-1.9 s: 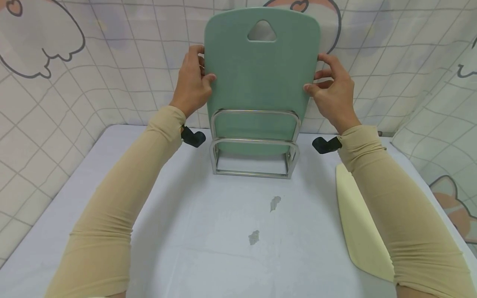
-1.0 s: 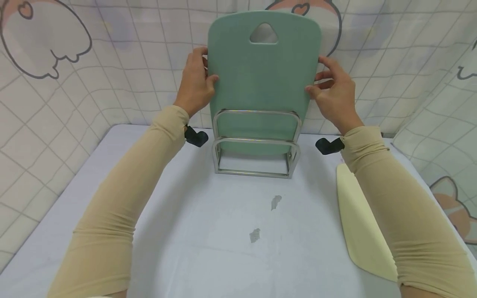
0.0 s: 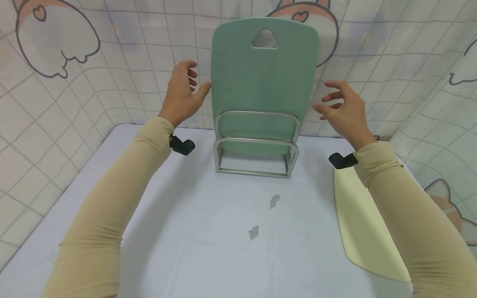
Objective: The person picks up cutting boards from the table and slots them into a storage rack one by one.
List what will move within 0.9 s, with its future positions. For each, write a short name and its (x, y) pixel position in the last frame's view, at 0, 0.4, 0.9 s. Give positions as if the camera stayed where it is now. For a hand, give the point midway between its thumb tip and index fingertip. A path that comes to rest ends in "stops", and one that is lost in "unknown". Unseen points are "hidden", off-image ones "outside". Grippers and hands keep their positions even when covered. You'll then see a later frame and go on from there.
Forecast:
left hand: (204, 77) (218, 83) (233, 92)
right hand: (315, 97) (319, 107) (327, 119)

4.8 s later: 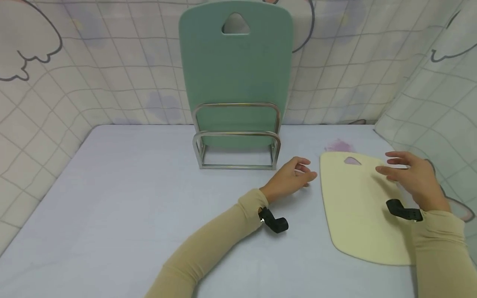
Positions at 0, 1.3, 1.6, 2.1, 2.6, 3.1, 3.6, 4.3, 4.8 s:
left hand: (310, 167) (315, 174) (315, 177) stops
right hand: (375, 160) (386, 173) (381, 179) (384, 180) unknown

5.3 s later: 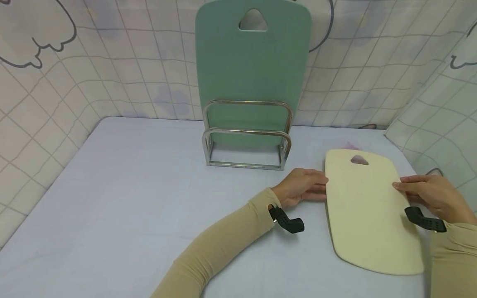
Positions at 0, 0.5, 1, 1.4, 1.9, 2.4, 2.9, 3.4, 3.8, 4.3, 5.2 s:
small cream cutting board: (370, 209) (363, 207) (357, 204) (355, 202) (354, 200) (353, 199) (354, 197) (352, 196) stops
left hand: (324, 179) (320, 180) (316, 179) (316, 178) (314, 175) (314, 174) (313, 173) stops
right hand: (390, 182) (383, 181) (380, 179) (376, 180) (374, 180) (374, 177) (375, 175) (375, 173) (375, 173) (375, 173) (376, 169)

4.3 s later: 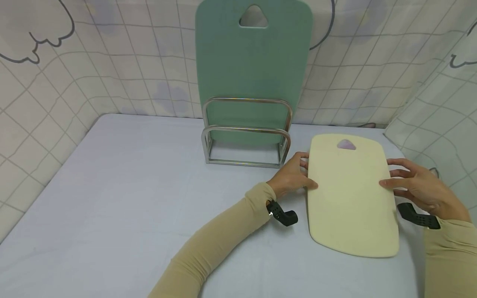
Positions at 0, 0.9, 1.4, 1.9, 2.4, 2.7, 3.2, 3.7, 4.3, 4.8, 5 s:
small cream cutting board: (351, 193) (351, 191) (352, 188) (352, 186) (352, 185) (352, 184) (353, 182) (353, 180) stops
left hand: (310, 170) (311, 168) (311, 166) (311, 164) (311, 164) (312, 163) (312, 162) (313, 160) stops
right hand: (373, 171) (375, 168) (375, 166) (378, 165) (380, 164) (379, 163) (379, 160) (381, 158) (383, 158) stops

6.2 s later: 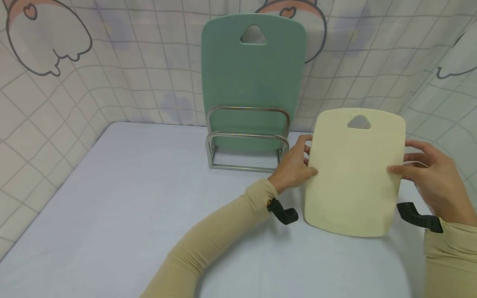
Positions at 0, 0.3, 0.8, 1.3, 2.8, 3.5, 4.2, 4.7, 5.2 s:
small cream cutting board: (355, 172) (355, 170) (355, 166) (355, 162) (355, 152) (357, 148) (359, 141) (361, 136) (360, 130)
left hand: (311, 154) (310, 151) (309, 148) (308, 145) (306, 138) (306, 135) (306, 130) (307, 126) (305, 122)
right hand: (386, 156) (386, 154) (387, 152) (390, 151) (392, 144) (393, 142) (397, 136) (400, 132) (400, 127)

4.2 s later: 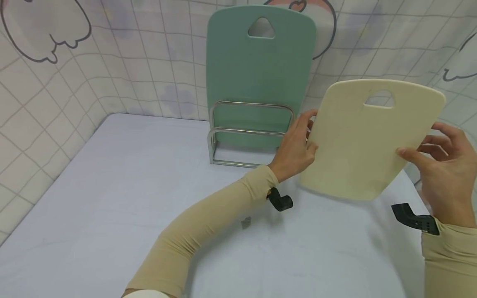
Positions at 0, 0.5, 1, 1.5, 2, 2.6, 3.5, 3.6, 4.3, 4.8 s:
small cream cutting board: (365, 142) (368, 136) (367, 130) (366, 124) (367, 119) (369, 114) (364, 108) (364, 108) (363, 104) (359, 102)
left hand: (312, 129) (313, 124) (312, 120) (309, 115) (308, 111) (307, 107) (303, 103) (303, 102) (301, 100) (298, 98)
right hand: (403, 137) (407, 134) (407, 129) (407, 124) (408, 121) (407, 115) (405, 107) (405, 106) (402, 103) (396, 102)

